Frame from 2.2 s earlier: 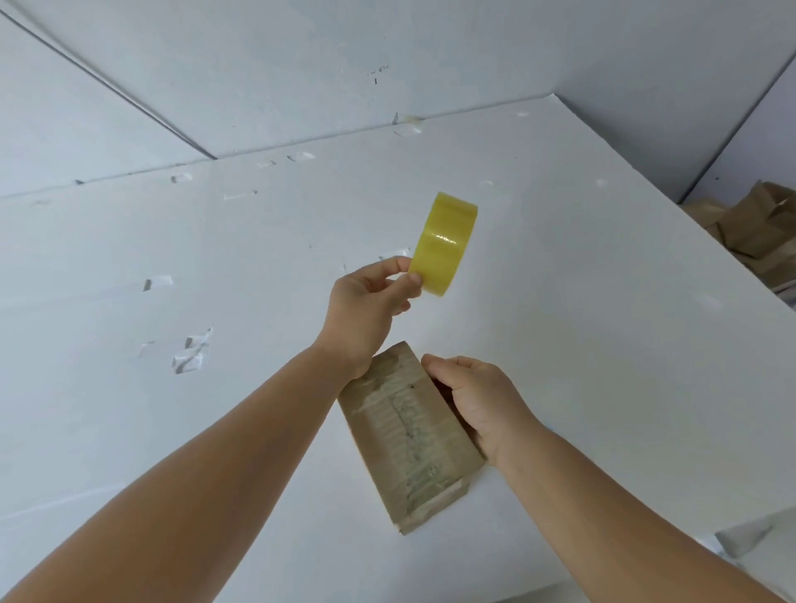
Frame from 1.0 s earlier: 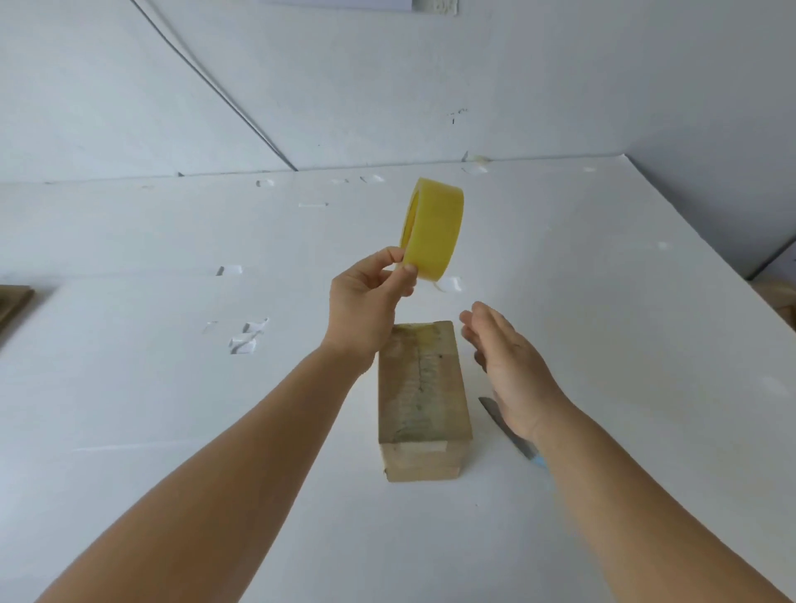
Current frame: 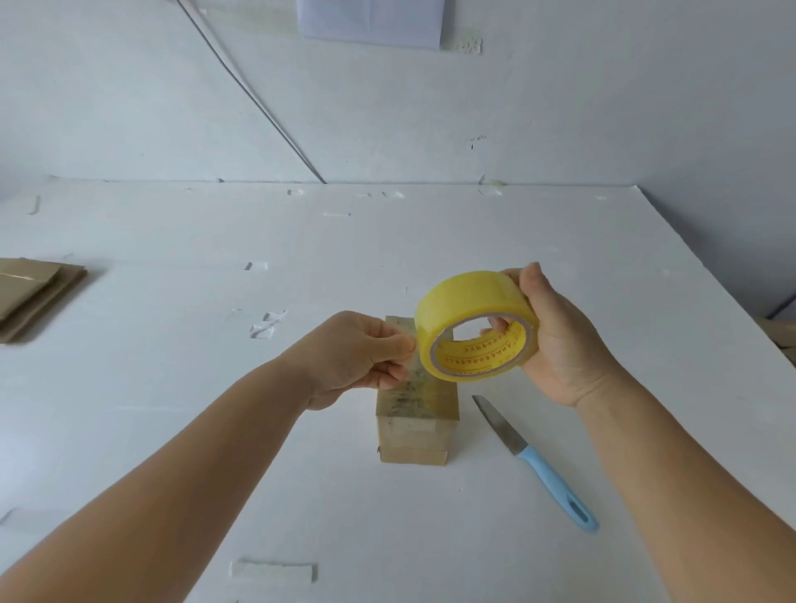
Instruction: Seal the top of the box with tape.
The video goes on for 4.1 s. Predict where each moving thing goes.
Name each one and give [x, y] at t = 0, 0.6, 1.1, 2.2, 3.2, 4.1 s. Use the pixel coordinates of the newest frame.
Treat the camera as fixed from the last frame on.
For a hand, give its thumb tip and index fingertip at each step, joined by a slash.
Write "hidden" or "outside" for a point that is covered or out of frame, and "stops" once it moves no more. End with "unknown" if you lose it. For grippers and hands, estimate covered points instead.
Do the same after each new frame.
yellow tape roll: [476, 326] [527, 397] [515, 406] [485, 424] [488, 424] [522, 395]
left hand: [412, 346]/[409, 356] [368, 378]/[361, 365] [366, 385]/[358, 372] [372, 353]/[384, 357] [456, 425]/[474, 383] [493, 398]/[513, 372]
right hand: [520, 260]/[494, 290] [494, 363]/[523, 368] [487, 375]/[512, 377] [457, 394]/[479, 394] [473, 392]/[485, 399] [502, 377]/[513, 378]

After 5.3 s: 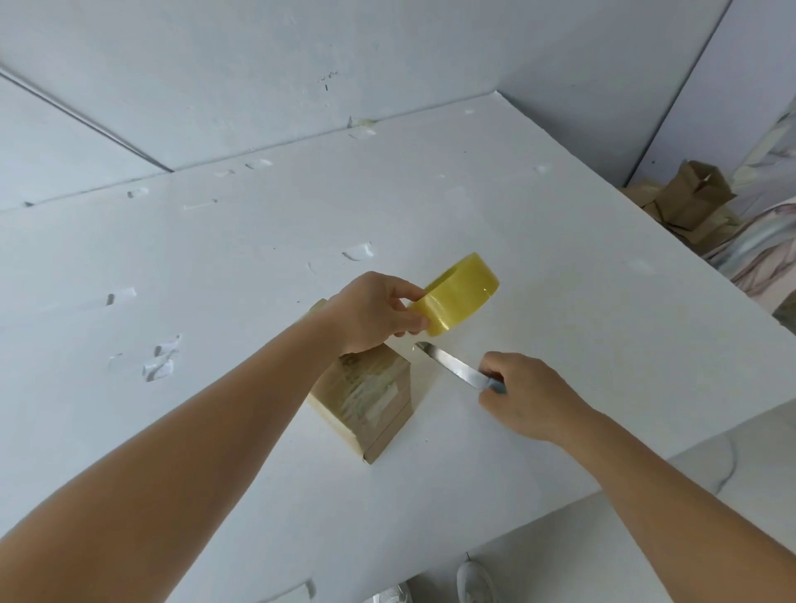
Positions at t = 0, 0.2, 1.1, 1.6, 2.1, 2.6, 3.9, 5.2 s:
yellow tape roll: [456, 293] [455, 290] [457, 278] [453, 280] [413, 216] [368, 246] [443, 259] [487, 330]
knife with blue handle: [478, 378] [498, 370] [461, 367] [508, 393] stops
left hand: [425, 323]/[436, 313] [428, 322]/[434, 308] [431, 311]/[433, 292] [434, 315]/[430, 297] [408, 259]/[405, 244] [362, 299]/[357, 279] [408, 289]/[391, 300] [375, 428]/[344, 363]
right hand: [487, 385]/[495, 392] [492, 367]/[527, 389] [464, 365]/[474, 378] [401, 334]/[400, 352] [403, 337]/[407, 354] [395, 359]/[411, 375] [437, 251]/[445, 273] [389, 376]/[373, 335]

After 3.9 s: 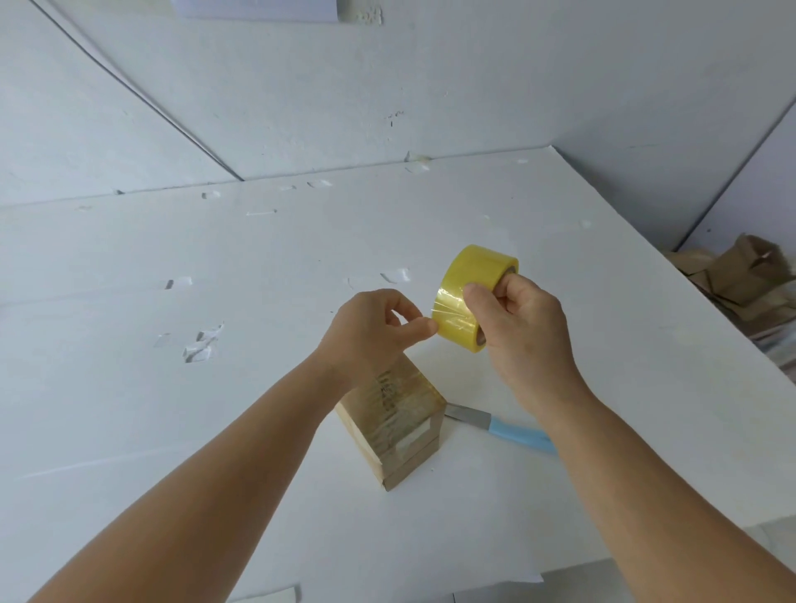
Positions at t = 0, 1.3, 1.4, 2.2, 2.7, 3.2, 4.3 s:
yellow tape roll: [474, 296] [509, 370] stops
narrow cardboard box with markings: [392, 414] [365, 420] [363, 423] [354, 421] [307, 304] [337, 257] [502, 166]
left hand: [436, 319]/[419, 326] [385, 443]/[366, 377] [381, 441]/[364, 377] [333, 379]/[331, 372] [346, 338]/[314, 287] [332, 305]/[335, 258] [471, 212]/[471, 205]
right hand: [469, 288]/[473, 309] [406, 397]/[397, 356] [406, 400]/[396, 354] [377, 354]/[382, 328] [375, 308]/[370, 316] [388, 301]/[399, 287] [506, 213]/[505, 198]

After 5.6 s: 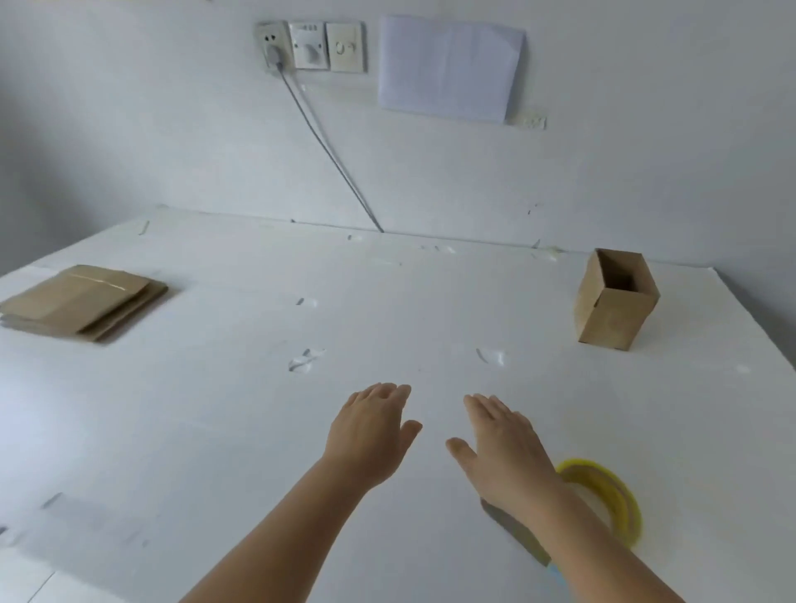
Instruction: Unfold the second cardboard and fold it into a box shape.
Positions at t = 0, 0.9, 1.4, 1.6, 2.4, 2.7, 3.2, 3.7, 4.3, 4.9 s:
wider plain cardboard box: [77, 297] [77, 297] [77, 297] [77, 297] [85, 298] [82, 290] [138, 363] [253, 496] [433, 457] [468, 419]
left hand: [419, 412]/[409, 374] outside outside outside [35, 302]/[42, 282] [31, 296]/[39, 270] [79, 369]/[99, 328] [183, 490]/[218, 422] [366, 470]/[383, 402] [427, 404]/[401, 360]
right hand: [450, 427]/[468, 384] [23, 461]/[70, 402] [33, 354]/[71, 322] [48, 332]/[85, 306] [79, 314]/[120, 300] [73, 309]/[119, 294] [118, 402]/[177, 381] [239, 574]/[316, 551] [508, 515]/[501, 515] [584, 420]/[562, 467]

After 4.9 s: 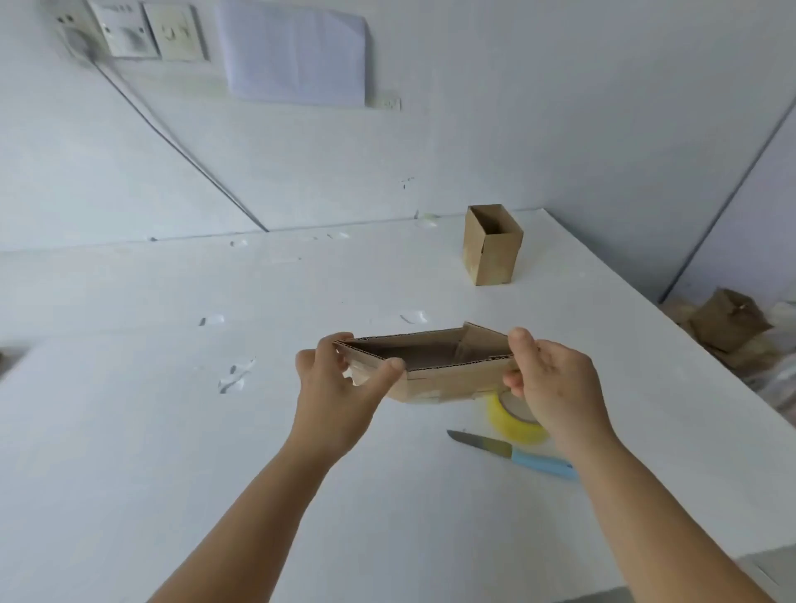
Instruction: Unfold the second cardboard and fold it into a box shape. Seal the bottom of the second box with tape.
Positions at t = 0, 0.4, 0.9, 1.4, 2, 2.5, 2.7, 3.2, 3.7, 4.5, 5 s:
yellow tape roll: [516, 415] [516, 415] [516, 415] [516, 415] [516, 415] [516, 415] [516, 415] [516, 415] [516, 415] [525, 406] [499, 349]
wider plain cardboard box: [429, 363] [448, 405] [432, 428] [423, 430] [426, 431] [419, 429] [418, 429] [418, 437] [418, 437] [427, 436] [425, 436]
left hand: [396, 359]/[355, 333] [391, 377]/[360, 353] [389, 409]/[376, 362] [379, 429]/[376, 384] [381, 441]/[389, 451] [373, 427]/[368, 417] [376, 422]/[362, 357] [379, 420]/[389, 393] [428, 435]/[430, 385] [427, 430]/[430, 385] [426, 426]/[428, 390]
right hand: [518, 327]/[509, 371] [512, 343]/[498, 379] [487, 396]/[473, 377] [470, 414]/[463, 370] [482, 428]/[476, 430] [458, 412]/[467, 372] [451, 408]/[457, 334] [451, 411]/[440, 394] [442, 434]/[436, 383] [545, 443]/[511, 418] [510, 377]/[500, 354]

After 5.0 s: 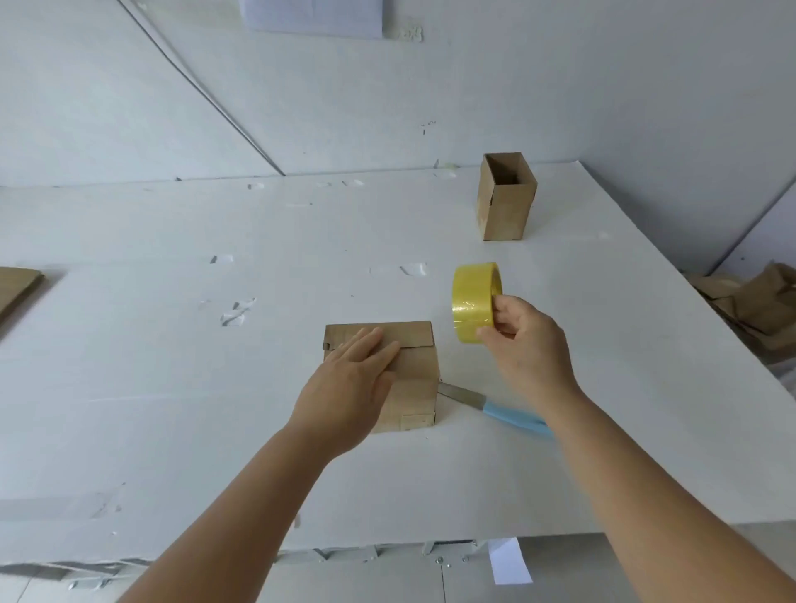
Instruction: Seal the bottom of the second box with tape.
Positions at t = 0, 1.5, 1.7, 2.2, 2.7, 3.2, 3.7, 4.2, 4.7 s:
yellow tape roll: [476, 301] [372, 299] [371, 300] [378, 307] [385, 309] [360, 312] stops
left hand: [388, 366]/[397, 334] [345, 331]/[353, 340] [350, 323]/[348, 340] [347, 325]/[327, 338] [332, 332]/[334, 318] [318, 324]/[319, 328] [314, 334]/[318, 342] [311, 342]/[311, 349] [337, 373]/[326, 386]
right hand: [481, 328]/[475, 305] [365, 335]/[381, 322] [355, 338]/[375, 327] [400, 317]/[429, 277] [421, 315]/[420, 277] [395, 319]/[400, 271] [397, 320]/[400, 293] [402, 308]/[414, 274] [397, 313]/[409, 271]

